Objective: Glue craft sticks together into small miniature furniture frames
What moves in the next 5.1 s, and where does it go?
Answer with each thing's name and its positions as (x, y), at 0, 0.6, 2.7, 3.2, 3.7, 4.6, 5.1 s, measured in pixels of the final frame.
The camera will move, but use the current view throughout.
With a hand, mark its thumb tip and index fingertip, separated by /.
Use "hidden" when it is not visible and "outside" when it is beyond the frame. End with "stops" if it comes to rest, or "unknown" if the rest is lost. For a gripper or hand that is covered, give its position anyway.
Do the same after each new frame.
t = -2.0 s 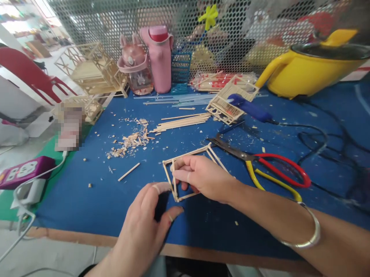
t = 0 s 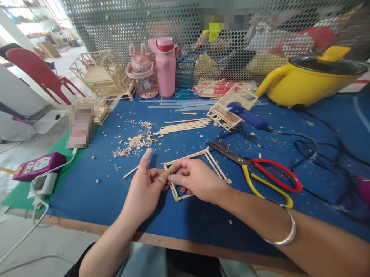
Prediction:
blue hot glue gun: (247, 116) (247, 116) (244, 113) (245, 109) (225, 133) (199, 153) (199, 155)
left hand: (170, 171)/(153, 150) (171, 169)/(156, 147) (174, 165)/(158, 148) (176, 166)/(158, 148) (174, 166)/(159, 148) stops
right hand: (169, 178)/(168, 176) (180, 182)/(176, 177) (240, 103)/(251, 89) (237, 116)/(247, 108) (227, 138)/(230, 156) (204, 160)/(208, 170) (205, 162)/(209, 176)

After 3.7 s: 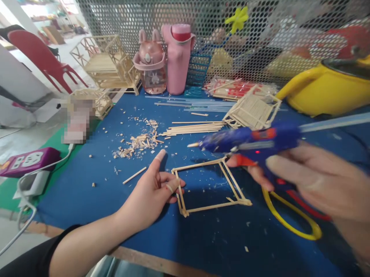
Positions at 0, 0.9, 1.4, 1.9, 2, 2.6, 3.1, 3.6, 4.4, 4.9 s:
blue hot glue gun: (254, 145) (214, 164) (216, 167) (217, 167) (217, 169) (286, 97) (268, 111) stops
left hand: (185, 178)/(165, 152) (183, 178)/(163, 152) (183, 179)/(163, 152) (181, 178)/(162, 151) (181, 178)/(162, 151) (184, 178)/(162, 152) (183, 179)/(162, 151) (181, 181)/(161, 149) (176, 214)/(175, 213) (177, 207)/(178, 205)
right hand: (264, 154)/(261, 176) (225, 176)/(227, 188) (226, 180)/(229, 196) (227, 180)/(231, 197) (229, 181)/(228, 194) (281, 104)/(287, 93) (203, 183)/(206, 191) (177, 191)/(185, 199) (176, 187)/(181, 196) (176, 184)/(181, 196)

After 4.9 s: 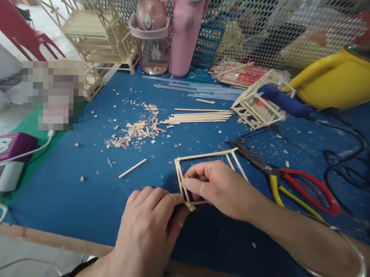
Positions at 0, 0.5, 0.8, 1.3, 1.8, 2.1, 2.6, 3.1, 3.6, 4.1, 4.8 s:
rectangular craft stick frame: (211, 179) (209, 177) (210, 177) (211, 177) (209, 175) (211, 175) (214, 163) (257, 182) (248, 177) (240, 177) (226, 208)
left hand: (183, 205)/(183, 202) (182, 206)/(184, 207) (181, 206)/(183, 209) (180, 205)/(182, 210) (185, 210)/(186, 210) (170, 214)/(174, 200) (154, 217)/(142, 171) unknown
right hand: (182, 180)/(186, 192) (180, 179)/(186, 190) (181, 178)/(185, 191) (181, 177)/(184, 188) (193, 168)/(199, 184) (222, 201)/(206, 193) (265, 193)/(246, 185) (288, 136)/(263, 145) (282, 141)/(261, 147) (276, 143)/(255, 151) unknown

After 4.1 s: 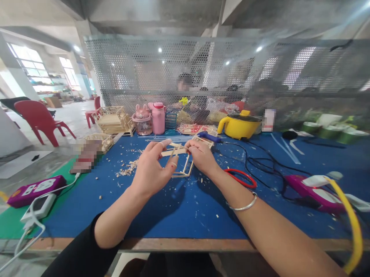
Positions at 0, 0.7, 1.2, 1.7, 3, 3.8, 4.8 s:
rectangular craft stick frame: (180, 160) (176, 170) (163, 193) (165, 194) (178, 176) (173, 190) (169, 191)
left hand: (173, 155)/(170, 140) (162, 151)/(167, 141) (173, 150)/(171, 144) (176, 151)/(173, 146) (162, 145)/(159, 137) (174, 157)/(175, 149) (174, 159)/(175, 152)
right hand: (191, 148)/(187, 153) (179, 159)/(173, 161) (173, 162)/(174, 164) (174, 159)/(175, 165) (187, 163)/(175, 154) (180, 162)/(176, 166) (181, 166)/(180, 170)

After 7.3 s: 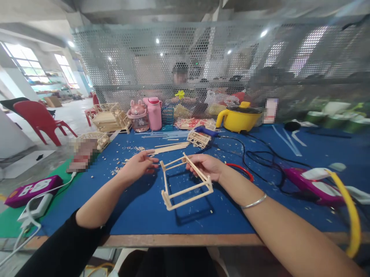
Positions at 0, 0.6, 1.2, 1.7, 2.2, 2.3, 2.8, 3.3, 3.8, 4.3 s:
rectangular craft stick frame: (177, 173) (190, 180) (190, 179) (190, 180) (189, 181) (186, 177) (176, 183) stops
left hand: (160, 163)/(159, 153) (166, 170)/(165, 164) (166, 182)/(169, 164) (168, 182)/(167, 163) (166, 164)/(163, 158) (161, 157)/(159, 154) (156, 158)/(155, 158) (156, 171)/(158, 165) (159, 170)/(160, 171) (159, 169)/(160, 168)

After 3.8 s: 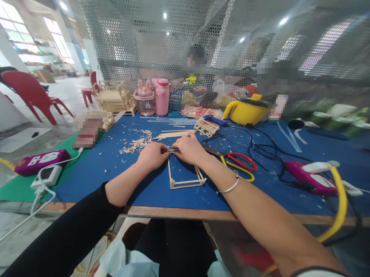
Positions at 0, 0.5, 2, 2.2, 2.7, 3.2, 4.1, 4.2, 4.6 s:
rectangular craft stick frame: (185, 168) (186, 167) (183, 167) (183, 168) (182, 168) (183, 167) (176, 166) stops
left hand: (169, 153)/(168, 154) (168, 152)/(168, 152) (185, 151)/(191, 141) (185, 150)/(188, 146) (185, 148)/(188, 147) (185, 147)/(193, 136) (166, 131)/(168, 125) (164, 134)/(163, 129) (169, 151)/(168, 152)
right hand: (174, 150)/(174, 151) (174, 149)/(173, 152) (192, 155)/(189, 153) (192, 154)/(189, 153) (192, 154)/(189, 152) (192, 154)/(189, 152) (192, 155)/(188, 151) (192, 155)/(188, 151) (195, 153)/(190, 147)

